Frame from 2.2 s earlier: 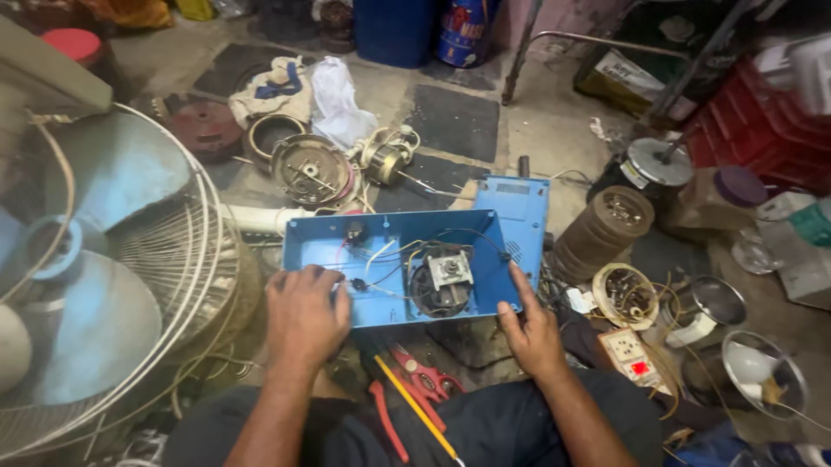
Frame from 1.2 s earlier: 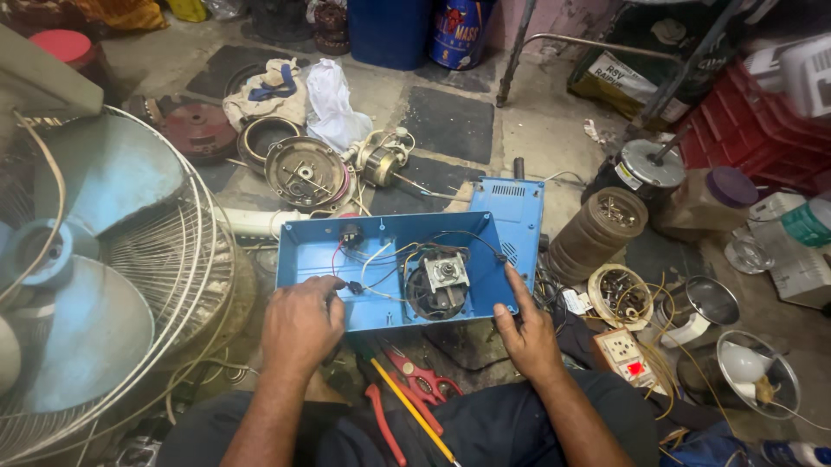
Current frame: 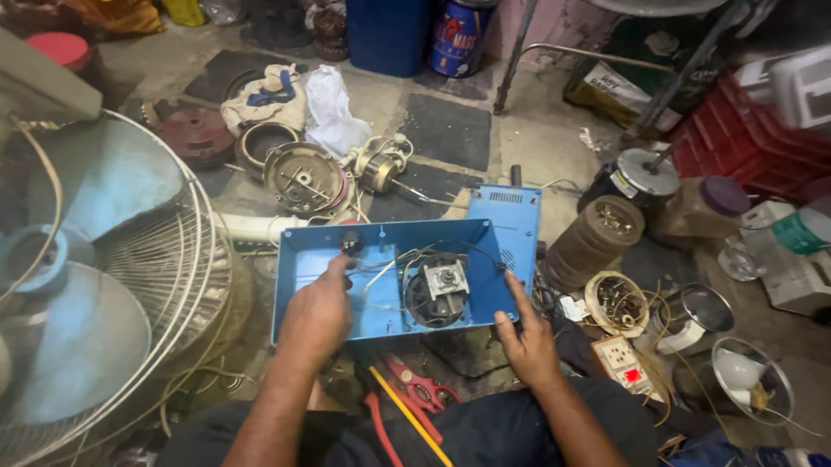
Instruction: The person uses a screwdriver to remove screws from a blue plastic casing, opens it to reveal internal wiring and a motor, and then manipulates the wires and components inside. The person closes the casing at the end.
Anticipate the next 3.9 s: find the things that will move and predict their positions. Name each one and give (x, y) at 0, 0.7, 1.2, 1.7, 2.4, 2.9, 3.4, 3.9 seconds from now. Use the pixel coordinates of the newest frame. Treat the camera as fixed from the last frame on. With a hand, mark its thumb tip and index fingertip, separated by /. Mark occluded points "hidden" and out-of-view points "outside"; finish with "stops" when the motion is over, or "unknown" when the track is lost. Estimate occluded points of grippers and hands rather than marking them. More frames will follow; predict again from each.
white-sleeved wire: (380, 272) (382, 267) (383, 264) (370, 268) (351, 273) (360, 285) (489, 245) (482, 254)
left hand: (338, 290)/(346, 263) (365, 295)/(347, 286) (341, 298)/(355, 275) (369, 281)/(363, 268) (340, 265)/(338, 263) (350, 271)/(351, 271) (319, 258)/(316, 242) (389, 267)/(409, 251)
right hand: (498, 313)/(511, 273) (499, 313)/(512, 274) (507, 315)/(520, 280) (502, 315)/(517, 280) (506, 319)/(520, 291) (411, 336)/(406, 304) (474, 265)/(468, 259) (476, 271)/(467, 268)

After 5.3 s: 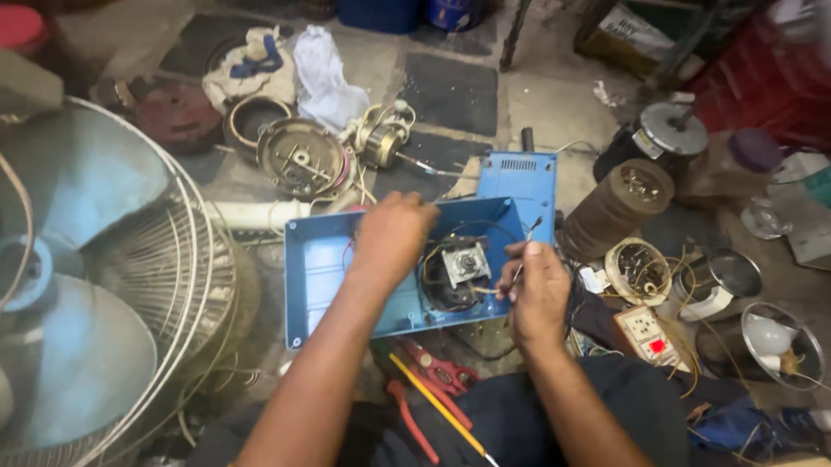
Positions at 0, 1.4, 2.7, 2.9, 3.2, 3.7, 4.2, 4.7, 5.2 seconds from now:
blue plastic casing with motor: (405, 271) (421, 268) (406, 273) (406, 273) (406, 273) (406, 273) (415, 267) (421, 265) (414, 260)
white-sleeved wire: (530, 236) (514, 242) (447, 267) (430, 286) (402, 316) (384, 304) stops
black power cord with grommet: (519, 246) (519, 246) (519, 246) (519, 246) (519, 246) (551, 289) (540, 290) (520, 242) (517, 244)
left hand: (424, 223)/(428, 216) (462, 218)/(464, 212) (367, 297)/(363, 281) (360, 303)/(360, 290) (400, 327)/(397, 308) (354, 300)/(354, 286) (351, 295)/(349, 282) stops
right hand: (534, 246)/(511, 253) (505, 253)/(497, 246) (454, 276)/(448, 261) (445, 298)/(439, 281) (416, 324)/(415, 308) (564, 302)/(572, 283) (553, 269)/(546, 282) (528, 237)/(527, 231) (529, 253)/(532, 254)

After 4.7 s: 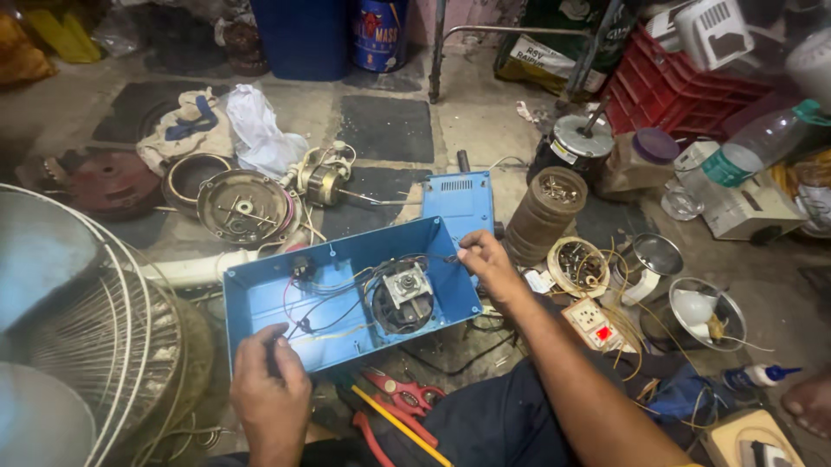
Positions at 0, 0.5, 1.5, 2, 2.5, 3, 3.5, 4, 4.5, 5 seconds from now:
white-sleeved wire: (325, 336) (321, 337) (302, 326) (302, 312) stops
black power cord with grommet: (457, 258) (456, 261) (453, 258) (456, 260) (449, 263) (439, 267) stops
thin wires with black connector: hidden hidden hidden hidden hidden (286, 275) (313, 295) stops
left hand: (281, 340)/(281, 326) (281, 342)/(284, 325) (303, 342)/(286, 320) (299, 341)/(288, 320) (242, 336)/(234, 309) (269, 322)/(275, 282) (313, 351)/(295, 345) (292, 325)/(287, 317) (285, 320)/(285, 297) (277, 328)/(280, 305)
right hand: (461, 253)/(460, 247) (467, 267)/(471, 268) (471, 265)/(464, 256) (470, 267)/(468, 257) (449, 263)/(421, 251) (324, 331)/(320, 293) (411, 312)/(412, 308) (448, 323)/(429, 307) (480, 347)/(458, 326) (471, 316)/(499, 263)

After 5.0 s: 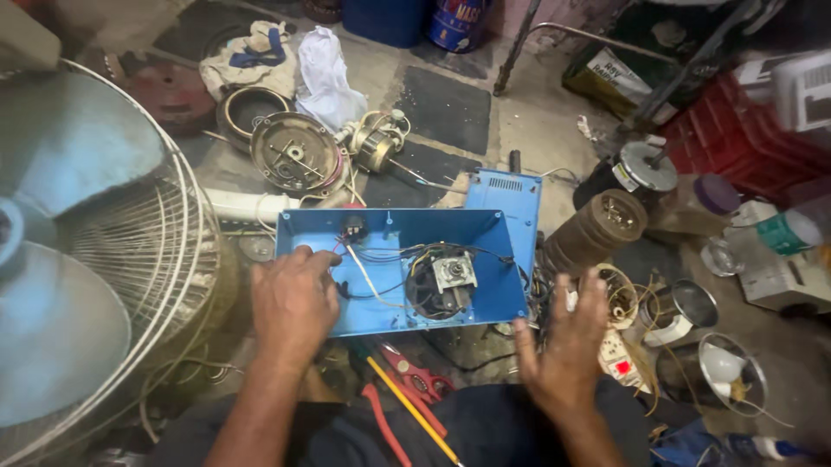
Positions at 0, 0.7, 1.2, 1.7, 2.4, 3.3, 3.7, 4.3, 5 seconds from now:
white-sleeved wire: (361, 270) (361, 270) (361, 270) (361, 270) (361, 270) (321, 269) (324, 270) (341, 278) (342, 264)
thin wires with black connector: (374, 257) (311, 252) (299, 265) (296, 266) (300, 261) hidden hidden hidden hidden
left hand: (329, 280)/(337, 258) (311, 261)/(316, 249) (313, 265)/(315, 250) (311, 269)/(318, 256) (313, 262)/(315, 249) outside outside outside (128, 403)/(111, 364)
right hand: (525, 318)/(573, 273) (464, 337)/(464, 304) (457, 342)/(456, 301) (453, 342)/(458, 302) (452, 346)/(457, 308) (339, 285)/(337, 267) (336, 279)/(335, 258) (346, 298)/(341, 262) (335, 281)/(335, 238)

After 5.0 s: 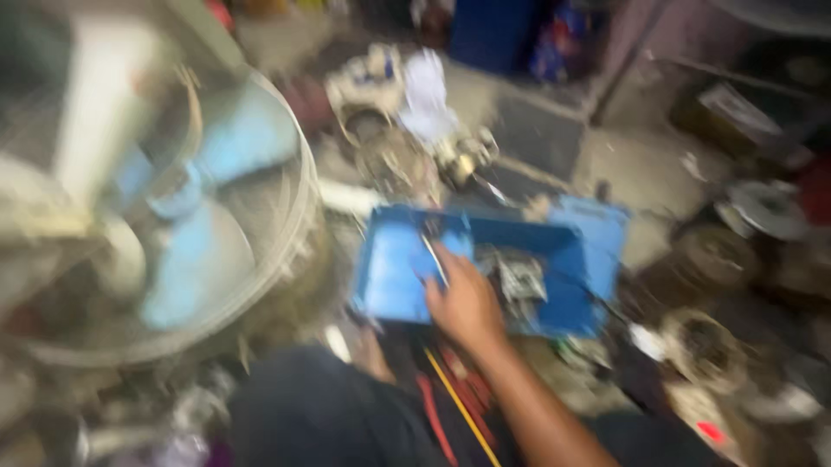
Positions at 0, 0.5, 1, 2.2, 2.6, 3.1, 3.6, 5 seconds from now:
blue vented cover panel: (591, 243) (591, 243) (591, 243) (591, 243) (591, 243) (588, 245) (682, 98) (424, 100)
white-sleeved wire: (434, 259) (433, 283) (443, 280) hidden hidden (450, 260) (450, 260) hidden
thin wires with black connector: hidden hidden hidden (428, 256) (435, 255) (433, 253) (455, 253) (458, 240)
left hand: (279, 326)/(271, 299) (261, 325)/(254, 304) (372, 242)/(366, 227) (443, 257)/(438, 255) (446, 260)/(442, 257) (444, 260)/(441, 259) (442, 254)/(421, 223) (402, 175)/(411, 175)
right hand: (426, 273)/(430, 239) (424, 289)/(422, 279) (452, 294)/(444, 273) (506, 276)/(505, 260) (627, 311)/(647, 307) (611, 289)/(611, 293) (717, 198)/(738, 179) (458, 244)/(454, 235)

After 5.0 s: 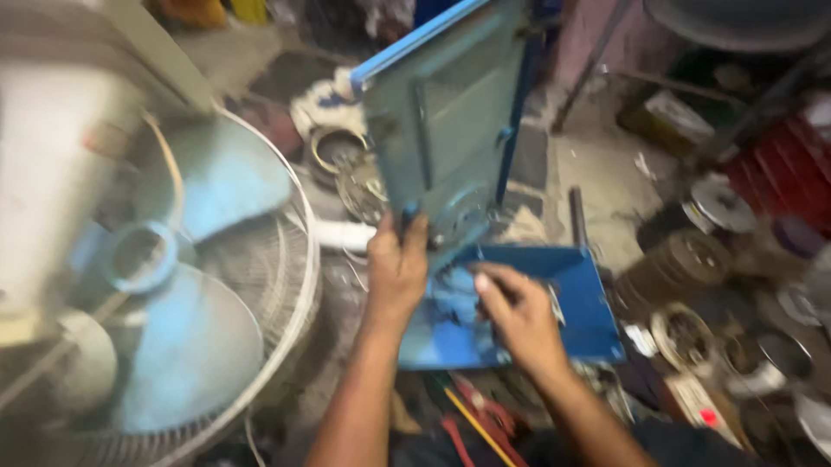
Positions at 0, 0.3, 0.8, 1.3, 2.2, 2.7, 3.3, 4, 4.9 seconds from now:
blue vented cover panel: (448, 130) (515, 134) (421, 166) (512, 216) (539, 186) (541, 186) (545, 187) (543, 241) (513, 217)
thin wires with black connector: (475, 275) (482, 270) (501, 292) (518, 283) (518, 270) (516, 269) hidden hidden hidden
left hand: (419, 212)/(424, 209) (460, 230)/(456, 219) (403, 211)/(414, 212) (470, 259)/(472, 217) (483, 278)/(499, 221) (485, 280)/(498, 221) (484, 273)/(503, 223) (484, 275)/(501, 240) (457, 246)/(476, 217)
right hand: (478, 281)/(469, 269) (490, 280)/(486, 286) (507, 288)/(507, 301) (523, 283)/(523, 281) (526, 283)/(528, 271) (522, 283)/(525, 272) (522, 285)/(529, 268) (482, 356)/(467, 340) (481, 332)/(478, 323)

